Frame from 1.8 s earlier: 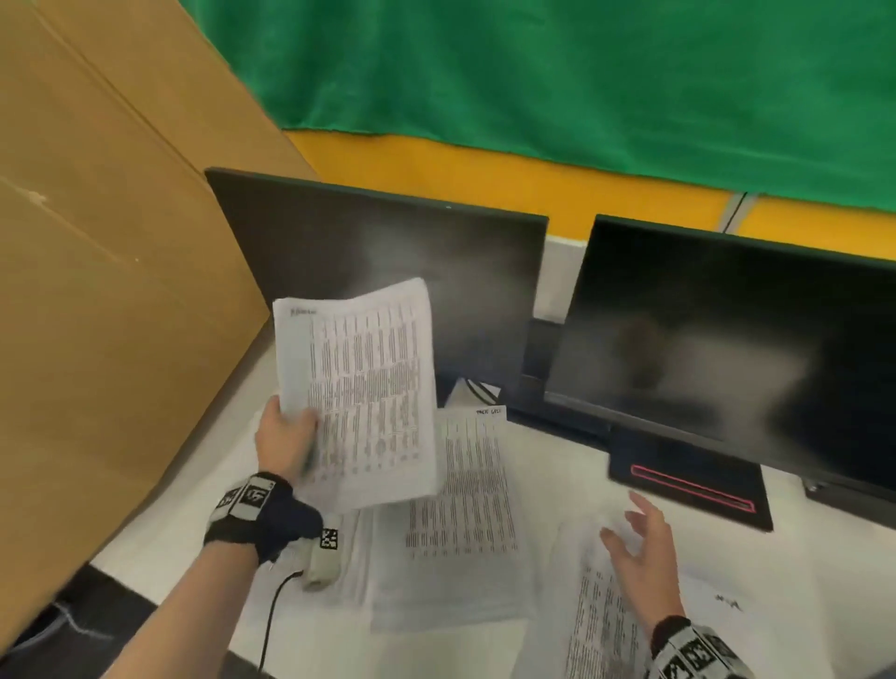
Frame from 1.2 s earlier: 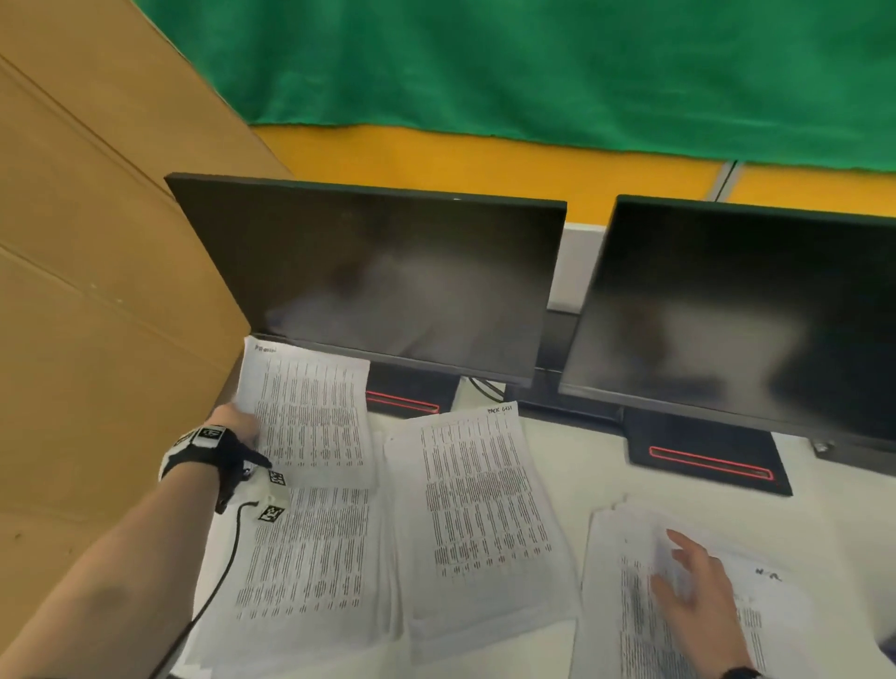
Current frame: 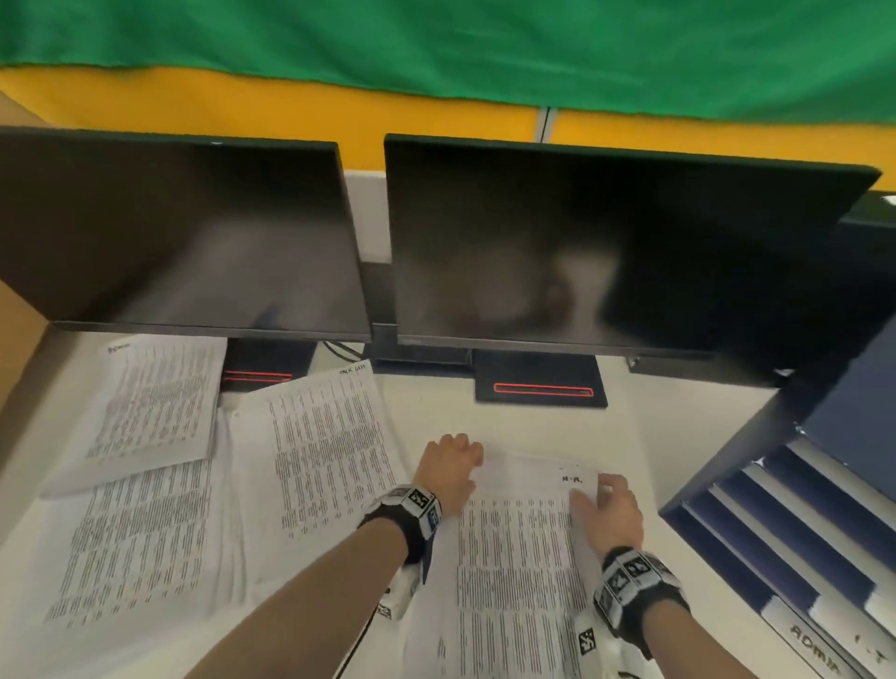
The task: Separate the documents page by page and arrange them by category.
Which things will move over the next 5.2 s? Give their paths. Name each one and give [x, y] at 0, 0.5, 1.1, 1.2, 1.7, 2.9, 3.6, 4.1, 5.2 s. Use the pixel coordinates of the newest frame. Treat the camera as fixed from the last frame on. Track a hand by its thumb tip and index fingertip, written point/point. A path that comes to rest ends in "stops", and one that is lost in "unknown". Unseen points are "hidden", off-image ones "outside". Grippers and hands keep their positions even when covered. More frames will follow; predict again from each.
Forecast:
paper stack marked H.R.: [515, 577] [533, 586] [534, 599] stops
printed sheet marked H.R.: hidden hidden hidden hidden hidden hidden [550, 470] [537, 350] [531, 583]
left hand: [466, 475]/[474, 460] [473, 460]/[467, 467] [519, 474]/[504, 474] [514, 485]/[503, 476] [503, 455]/[507, 463] [491, 478]/[494, 480] [504, 456]/[500, 453] [465, 267]/[472, 267] [489, 473]/[489, 473]
right hand: [578, 493]/[593, 482] [597, 500]/[587, 505] [600, 521]/[595, 524] [601, 518]/[596, 520] [602, 505]/[602, 498] [587, 532]/[587, 533] [589, 509]/[611, 529] [592, 507]/[588, 524] [585, 520]/[579, 510]

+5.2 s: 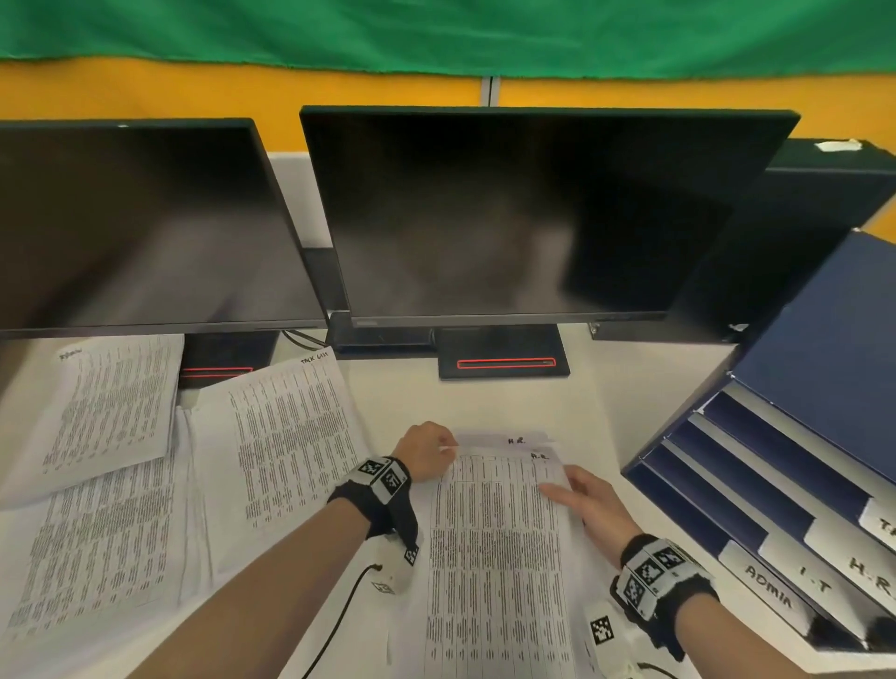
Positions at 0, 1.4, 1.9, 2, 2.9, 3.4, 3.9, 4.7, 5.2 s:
paper stack marked H.R.: [496, 563] [497, 563] [497, 566] [496, 567] [497, 565] [498, 604] [489, 565] stops
printed sheet marked H.R.: [496, 549] [496, 552] [497, 555] [495, 556] [500, 553] [501, 603] hidden hidden hidden
printed sheet marked H.R.: hidden [506, 443] [509, 441] [507, 440] [474, 399] [434, 449] [487, 563] stops
left hand: [453, 447]/[454, 448] [471, 440]/[464, 437] [477, 417]/[480, 422] [472, 416]/[475, 420] [440, 343]/[451, 341] [376, 340]/[384, 342] [474, 436]/[469, 456] [466, 445]/[458, 445] [458, 433]/[458, 433]
right hand: [543, 483]/[539, 475] [547, 500]/[541, 492] [548, 498]/[544, 492] [548, 499]/[545, 493] [550, 482]/[539, 474] [545, 468]/[550, 471] [533, 497]/[534, 492] [540, 502]/[533, 494] [545, 488]/[535, 484]

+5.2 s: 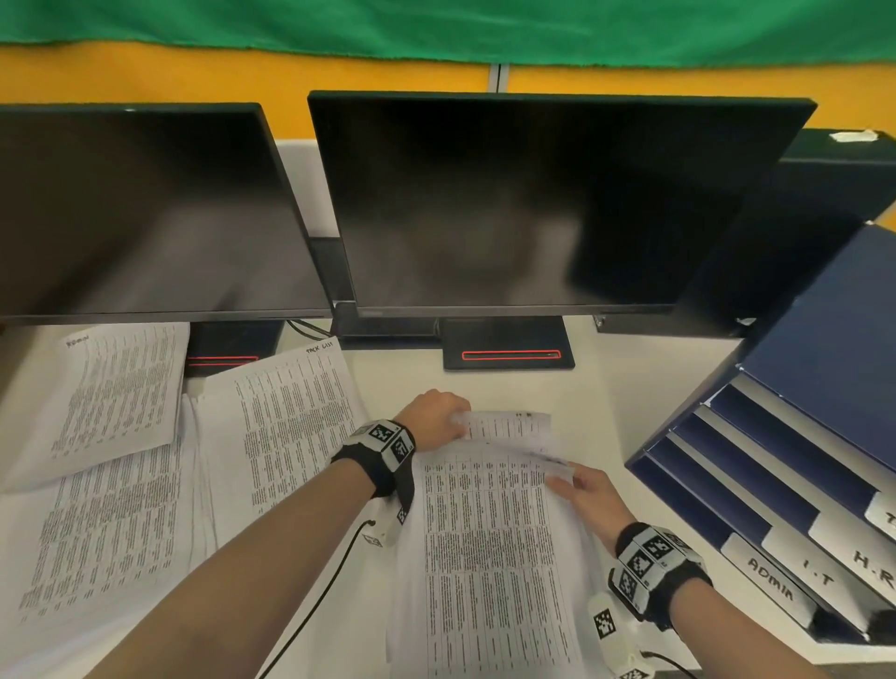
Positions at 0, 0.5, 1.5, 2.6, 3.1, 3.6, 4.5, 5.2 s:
paper stack marked H.R.: [490, 557] [491, 556] [503, 553] [517, 517] [483, 502] [478, 502] [468, 502] [443, 519]
printed sheet marked H.R.: [504, 430] [440, 304] [508, 547] [527, 500] hidden hidden hidden hidden
printed sheet marked H.R.: hidden hidden [486, 441] [432, 303] [491, 466] [481, 482] [466, 490] [433, 508]
printed sheet marked I.T.: hidden hidden hidden hidden hidden hidden [558, 503] [502, 468]
left hand: [463, 424]/[463, 423] [361, 250]/[363, 249] [449, 406]/[452, 423] [350, 233]/[355, 237] [444, 373]/[442, 367] [439, 401]/[432, 397] [415, 410]/[427, 400] [364, 429]/[375, 430]
right hand: [548, 479]/[538, 475] [547, 473]/[538, 479] [533, 496]/[531, 490] [558, 443]/[554, 445] [544, 401]/[531, 396] [539, 400]/[548, 417] [528, 432]/[524, 433] [523, 492]/[544, 476]

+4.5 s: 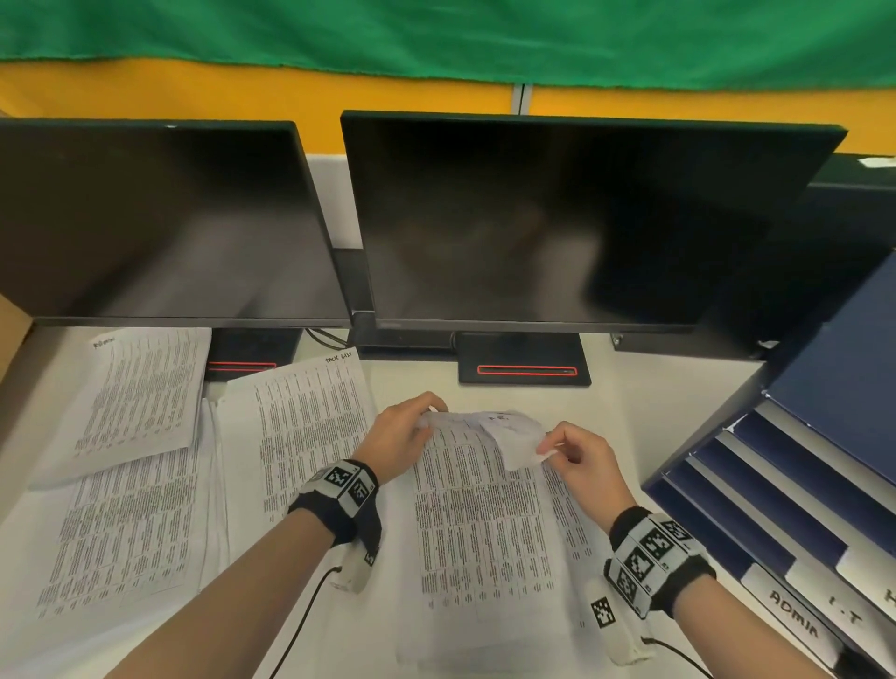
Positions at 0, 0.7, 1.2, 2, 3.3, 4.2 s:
paper stack marked I.T.: [119, 518] [119, 518] [119, 518] [119, 518] [166, 562] [81, 411]
paper stack marked H.R.: [484, 521] [458, 534] [494, 507] [520, 484] stops
printed sheet marked H.R.: [480, 507] [446, 524] [489, 494] hidden hidden hidden
printed sheet marked I.T.: [574, 525] [515, 485] [587, 391] [433, 412] [211, 527] [91, 410]
left hand: [431, 423]/[443, 414] [379, 441]/[390, 442] [423, 422]/[432, 422] [200, 493]/[175, 476] [134, 517]/[84, 547] [5, 379]/outside
right hand: [544, 450]/[540, 451] [537, 510]/[558, 495] [639, 349]/[630, 346] [487, 400]/[489, 383] [254, 487]/[269, 455] [182, 391]/[198, 368]

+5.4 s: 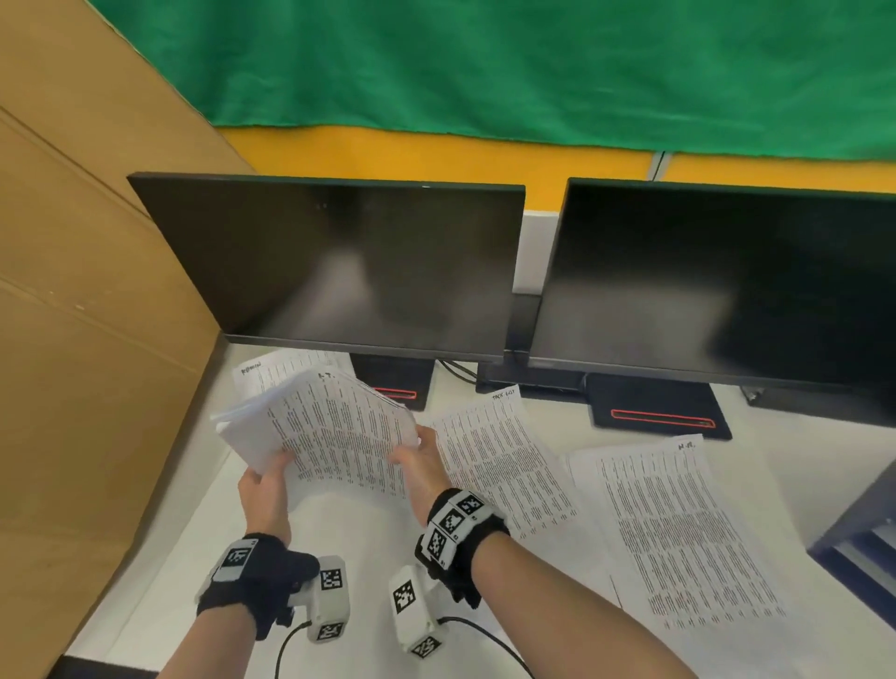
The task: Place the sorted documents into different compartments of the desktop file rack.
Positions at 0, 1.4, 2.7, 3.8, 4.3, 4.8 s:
paper stack marked I.T.: [333, 431] outside hidden hidden hidden hidden
paper stack marked H.R.: [675, 535] [675, 535] [675, 535] [801, 457] [793, 469] [802, 459]
printed sheet marked I.T.: [333, 431] outside hidden hidden hidden hidden
left hand: [293, 456]/[286, 443] [895, 676]/[886, 638] [618, 486]/[609, 430] [738, 411]/[729, 394] [717, 409]/[716, 390] [735, 364]/[719, 373]
right hand: [387, 459]/[394, 429] outside [833, 630]/[804, 607] [859, 471]/[856, 456] [875, 467]/[853, 458] [854, 474]/[895, 413]

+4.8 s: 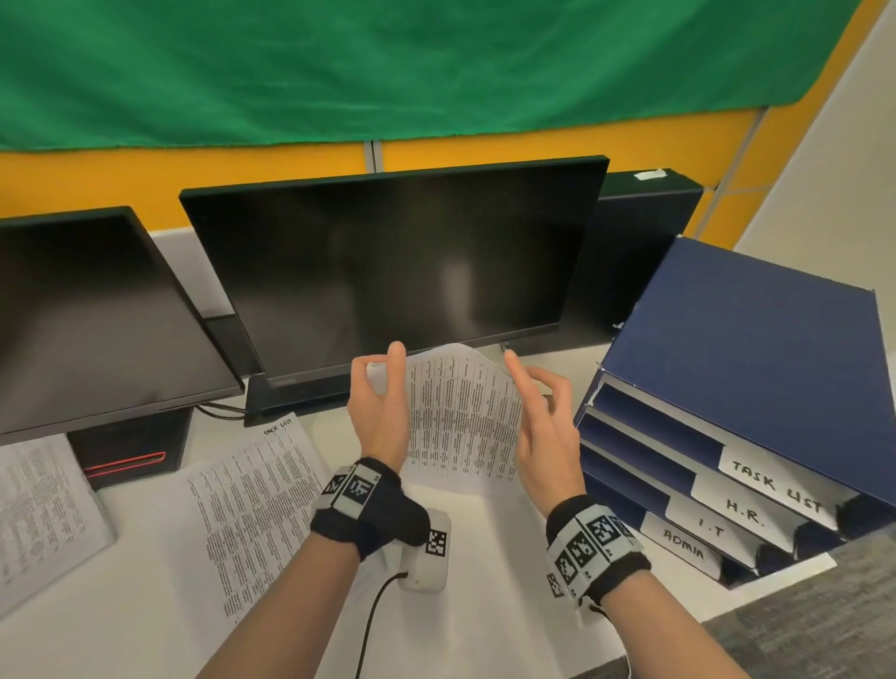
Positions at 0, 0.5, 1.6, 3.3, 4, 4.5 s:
paper stack marked Task List: [260, 521] [260, 521] [260, 521] [309, 508] [407, 430] [423, 448]
paper stack marked H.R.: [459, 417] [472, 436] [666, 536] hidden hidden hidden
left hand: [394, 346]/[393, 357] [429, 405]/[393, 363] [576, 475]/[593, 461] [299, 531]/[270, 529] [399, 434]/[369, 418] [369, 445]/[372, 429]
right hand: [507, 414]/[509, 356] [534, 399]/[528, 356] [751, 575]/[711, 581] [399, 546]/[381, 526] [455, 436]/[463, 415] [483, 448]/[477, 429]

